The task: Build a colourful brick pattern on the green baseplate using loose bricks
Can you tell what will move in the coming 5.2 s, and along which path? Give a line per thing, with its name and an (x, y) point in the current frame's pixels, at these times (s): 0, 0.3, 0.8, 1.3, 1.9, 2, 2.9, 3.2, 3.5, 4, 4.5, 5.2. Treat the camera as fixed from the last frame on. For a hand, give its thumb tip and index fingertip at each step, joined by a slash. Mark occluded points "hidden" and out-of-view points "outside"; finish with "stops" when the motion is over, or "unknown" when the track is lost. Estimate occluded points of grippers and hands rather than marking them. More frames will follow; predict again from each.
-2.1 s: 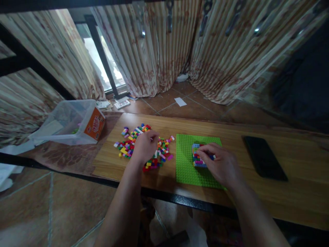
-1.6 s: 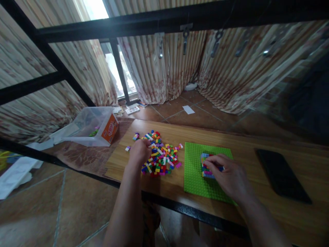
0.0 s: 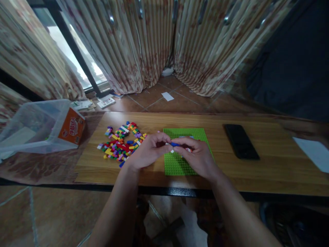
white brick cluster: (171, 149) (172, 147) (158, 137) (166, 136) (173, 135) (175, 137) (192, 139) (180, 134) (176, 134) (177, 135) (180, 137) (187, 141)
blue brick: (174, 145) (175, 142) (153, 156) (157, 152) hidden hidden hidden hidden hidden hidden hidden hidden
left hand: (173, 148)/(172, 147) (174, 147)/(172, 140) (161, 141)/(160, 138) (167, 142)/(167, 136) (178, 140)/(176, 141) (181, 140)/(178, 144) (198, 144)/(193, 149) (187, 138)/(181, 147) (182, 137)/(177, 145) (183, 138)/(178, 146) (186, 141)/(181, 147) (191, 146)/(188, 150)
right hand: (174, 147)/(169, 144) (176, 144)/(173, 141) (156, 160)/(154, 160) (169, 139)/(168, 140) (177, 140)/(177, 141) (180, 140)/(180, 142) (200, 144)/(197, 149) (200, 150)/(200, 150) (193, 154)/(192, 155) (192, 154)/(192, 156) (192, 155)/(194, 155) (194, 145)/(191, 145)

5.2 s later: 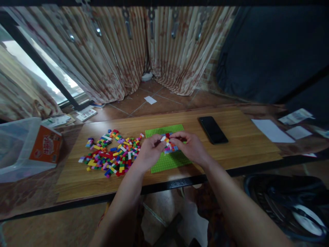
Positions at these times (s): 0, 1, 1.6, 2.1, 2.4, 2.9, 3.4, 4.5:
white brick cluster: (164, 139) (165, 141) (160, 138) (159, 139) (160, 141) (164, 143) (165, 145) (157, 139)
left hand: (168, 142)/(166, 146) (169, 143)/(168, 146) (162, 140)/(161, 144) (162, 141)/(161, 145) (163, 143)/(162, 146) (165, 145)/(166, 144) (168, 147)/(166, 146) (158, 139)/(158, 140)
right hand: (170, 140)/(168, 141) (168, 143)/(169, 147) (171, 151)/(171, 153) (171, 150)/(172, 151) (171, 149)/(171, 151) (166, 142)/(166, 145) (165, 145)/(166, 148) (168, 150)/(169, 150)

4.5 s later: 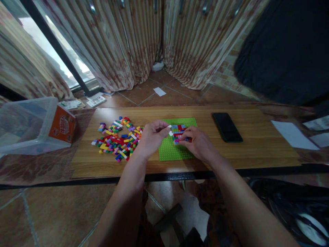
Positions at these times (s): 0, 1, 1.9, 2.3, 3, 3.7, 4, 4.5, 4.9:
white brick cluster: (170, 129) (172, 135) hidden hidden hidden hidden hidden hidden hidden
blue brick: hidden hidden (150, 148) (150, 146) (146, 147) (175, 142) (176, 141) hidden hidden
left hand: (172, 129)/(171, 130) (173, 136)/(175, 133) (139, 135)/(142, 135) (135, 142)/(140, 141) (136, 139)/(141, 142) (168, 145)/(172, 150) (172, 144)/(174, 150) (176, 139)/(172, 149) (176, 140)/(173, 147)
right hand: (179, 142)/(180, 143) (178, 134)/(177, 135) (157, 153)/(154, 155) (152, 149)/(149, 149) (146, 147)/(143, 147) (177, 143)/(176, 143) (178, 142)/(178, 142) (189, 128)/(188, 130) (191, 130)/(187, 127)

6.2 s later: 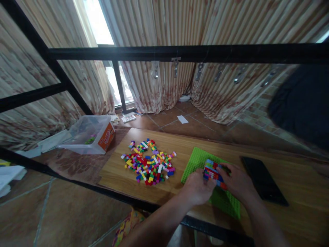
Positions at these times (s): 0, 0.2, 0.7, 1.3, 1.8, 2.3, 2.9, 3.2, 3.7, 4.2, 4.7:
green baseplate with brick pattern: (213, 178) (212, 179) (204, 179) (201, 176) stops
red brick: hidden hidden hidden hidden hidden (161, 147) (191, 159) (193, 160) (194, 161) stops
left hand: (215, 181)/(209, 177) (212, 175)/(205, 171) (200, 167)/(192, 160) (164, 149)/(165, 143) (156, 144)/(156, 141) (165, 148)/(164, 143) (192, 161)/(195, 159) (193, 162)/(198, 159) (193, 164)/(195, 153) (193, 161)/(194, 154) (193, 161)/(194, 156)
right hand: (218, 167)/(219, 166) (220, 168)/(220, 171) (210, 168)/(211, 176) (213, 164)/(213, 171) (212, 163)/(211, 165) (215, 162)/(213, 163) (212, 159)/(208, 159) (208, 159)/(204, 159) (199, 162)/(194, 161) stops

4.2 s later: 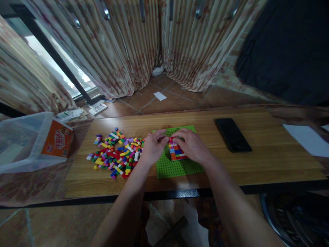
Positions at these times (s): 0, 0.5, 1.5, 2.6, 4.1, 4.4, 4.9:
left hand: (168, 139)/(169, 132) (169, 139)/(169, 134) (171, 140)/(170, 132) (127, 143)/(134, 134) (166, 138)/(167, 135) (167, 140)/(170, 135) (172, 143)/(180, 139)
right hand: (174, 138)/(170, 139) (174, 139)/(169, 141) (172, 138)/(170, 139) (178, 134)/(176, 134) (178, 139)/(174, 136) stops

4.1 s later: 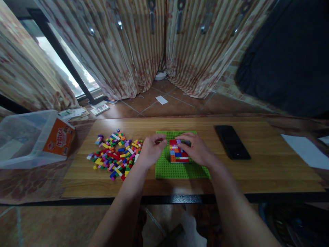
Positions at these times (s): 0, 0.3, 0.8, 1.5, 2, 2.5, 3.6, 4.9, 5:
left hand: (167, 141)/(168, 138) (168, 144)/(171, 139) (173, 147)/(180, 144) (171, 147)/(180, 143) (129, 137)/(134, 135) (113, 156)/(117, 153) (120, 152)/(127, 145) (123, 146)/(128, 142) (127, 145)/(131, 143)
right hand: (178, 144)/(174, 140) (177, 144)/(174, 140) (177, 144)/(173, 141) (177, 144)/(175, 138) (183, 139)/(181, 137) (182, 141)/(181, 140) (181, 141)/(179, 141) stops

